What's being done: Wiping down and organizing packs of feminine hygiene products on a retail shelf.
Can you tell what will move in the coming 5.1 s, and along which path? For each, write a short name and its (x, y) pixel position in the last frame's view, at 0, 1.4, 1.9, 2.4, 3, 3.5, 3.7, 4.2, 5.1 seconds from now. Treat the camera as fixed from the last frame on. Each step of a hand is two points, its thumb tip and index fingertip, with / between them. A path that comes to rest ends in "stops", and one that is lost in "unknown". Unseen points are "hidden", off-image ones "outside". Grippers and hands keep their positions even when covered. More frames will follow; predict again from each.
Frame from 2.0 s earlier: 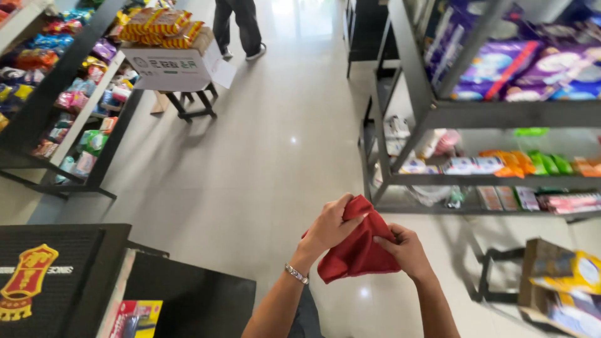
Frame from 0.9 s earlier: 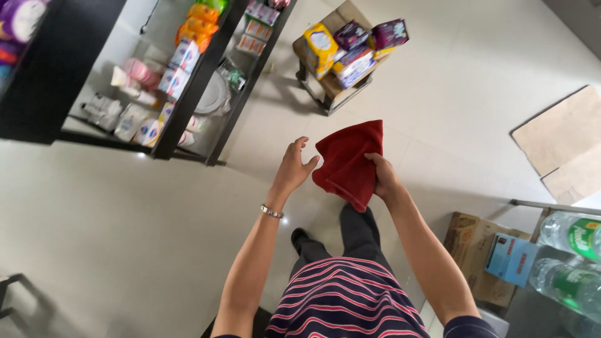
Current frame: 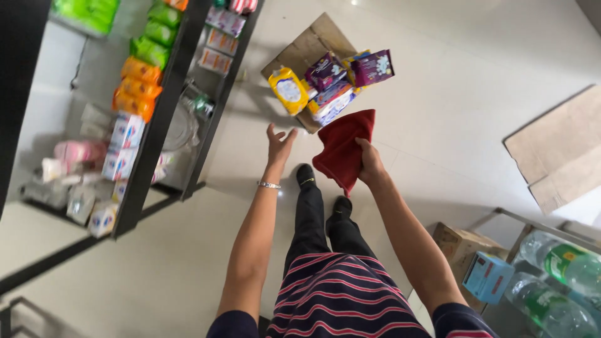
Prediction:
red cloth: (344, 148) (230, 261) outside outside outside outside outside outside outside
yellow sanitary pad pack: (288, 91) (220, 269) outside outside outside outside outside outside outside
left hand: (301, 131)/(276, 122) (242, 253)/(204, 243) outside outside outside outside outside outside outside
right hand: (358, 138)/(351, 140) (265, 285)/(236, 262) outside outside outside outside outside outside outside

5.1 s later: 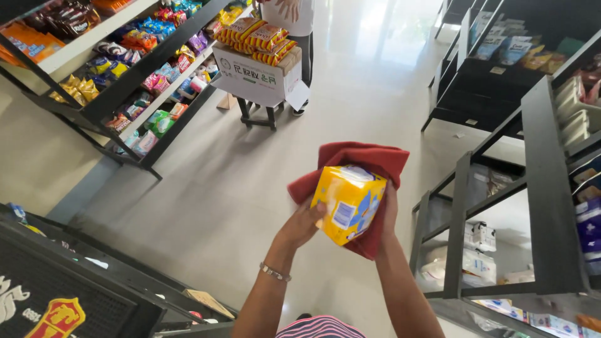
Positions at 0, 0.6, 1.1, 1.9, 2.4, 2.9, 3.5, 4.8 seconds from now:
red cloth: (362, 161) (399, 174) (412, 170) (368, 140) (347, 148) (338, 192) (357, 331) outside
yellow sanitary pad pack: (347, 204) (366, 204) (361, 163) (311, 193) (307, 184) (302, 177) (340, 297) outside
left hand: (326, 205)/(330, 184) (357, 219)/(343, 176) (349, 177)/(335, 163) (328, 197)/(313, 163) (302, 188)/(302, 166) (322, 200)/(282, 175) (328, 308)/(318, 254) outside
right hand: (391, 182)/(368, 172) (419, 194)/(391, 175) (418, 182)/(391, 158) (315, 186)/(306, 145) (362, 153)/(339, 153) (342, 201)/(333, 184) (381, 268)/(350, 267) outside

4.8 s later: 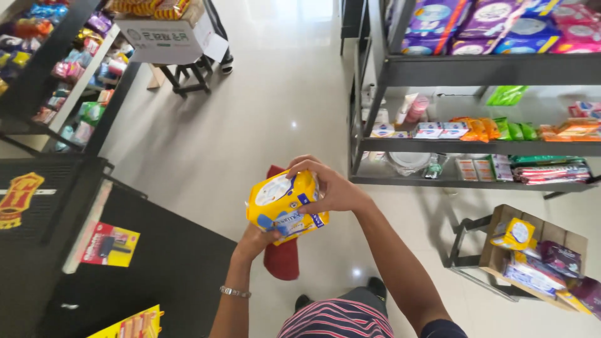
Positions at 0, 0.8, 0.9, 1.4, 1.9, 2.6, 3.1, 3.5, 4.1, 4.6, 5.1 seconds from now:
red cloth: (281, 253) (412, 188) (404, 180) (433, 155) (541, 126) (557, 110) (559, 55) (538, 64) outside outside outside
yellow sanitary pad pack: (286, 205) (438, 165) (439, 170) (479, 168) (589, 124) outside outside (591, 11) (598, 11) stops
left hand: (284, 229)/(278, 203) (447, 196)/(408, 159) (446, 199)/(409, 164) (475, 203)/(441, 162) (569, 160)/(539, 116) (566, 98)/(579, 74) (584, 16)/outside (570, 33)/(575, 15) outside outside (502, 249)/(527, 225)
right hand: (300, 214)/(288, 177) (448, 186)/(441, 135) (463, 196)/(448, 140) (503, 201)/(479, 139) outside outside outside (592, 26)/(577, 4) outside/(597, 110) outside outside

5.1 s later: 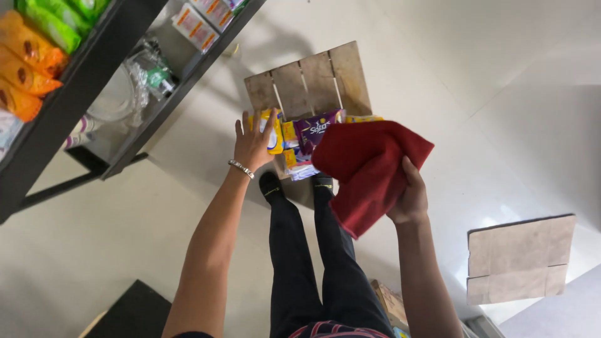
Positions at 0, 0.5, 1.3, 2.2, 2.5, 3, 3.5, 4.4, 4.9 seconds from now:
red cloth: (371, 169) (267, 173) outside outside outside outside outside outside outside
yellow sanitary pad pack: (268, 131) (194, 239) outside outside outside outside outside outside outside
left hand: (273, 156)/(271, 107) (199, 267)/(166, 209) outside outside outside outside outside outside outside
right hand: (408, 156)/(385, 145) (276, 187)/(267, 171) outside outside outside outside outside outside outside

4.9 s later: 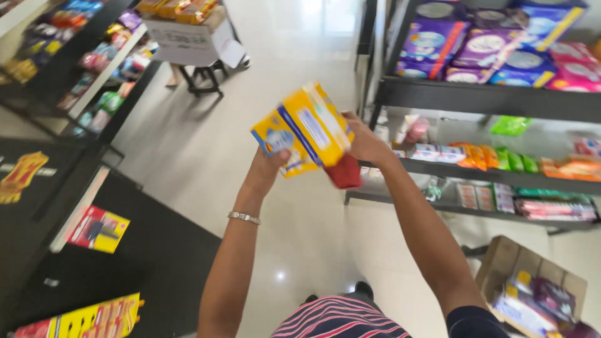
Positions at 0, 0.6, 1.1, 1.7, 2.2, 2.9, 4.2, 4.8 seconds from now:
red cloth: (345, 171) (460, 141) (569, 159) (493, 185) (428, 184) (392, 136) (588, 100) (555, 109)
yellow sanitary pad pack: (302, 131) (472, 184) (565, 168) (491, 180) (423, 189) (464, 151) outside outside
left hand: (290, 148)/(282, 117) (435, 196)/(444, 153) (506, 180)/(503, 135) (449, 186)/(437, 151) (389, 202)/(383, 166) (436, 174)/(411, 137) outside outside/(593, 39)
right hand: (336, 143)/(332, 127) (457, 142)/(450, 140) (519, 131)/(516, 132) (446, 142)/(430, 131) (410, 176)/(399, 169) (441, 181)/(447, 138) outside outside

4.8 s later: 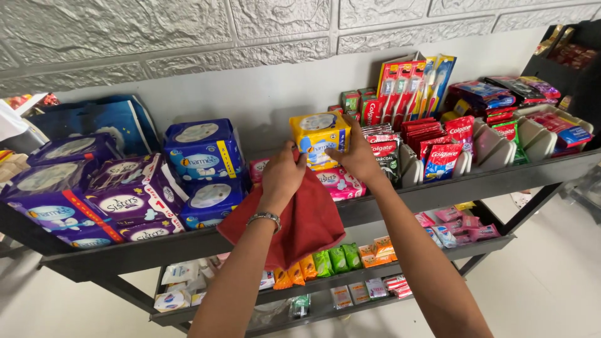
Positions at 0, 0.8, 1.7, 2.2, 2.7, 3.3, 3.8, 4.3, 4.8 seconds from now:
red cloth: (291, 221) (288, 276) outside outside outside outside outside outside outside
left hand: (305, 156)/(293, 144) (301, 235)/(295, 221) outside outside outside outside outside outside outside
right hand: (326, 153)/(343, 117) (299, 258)/(300, 232) outside outside outside outside outside outside outside

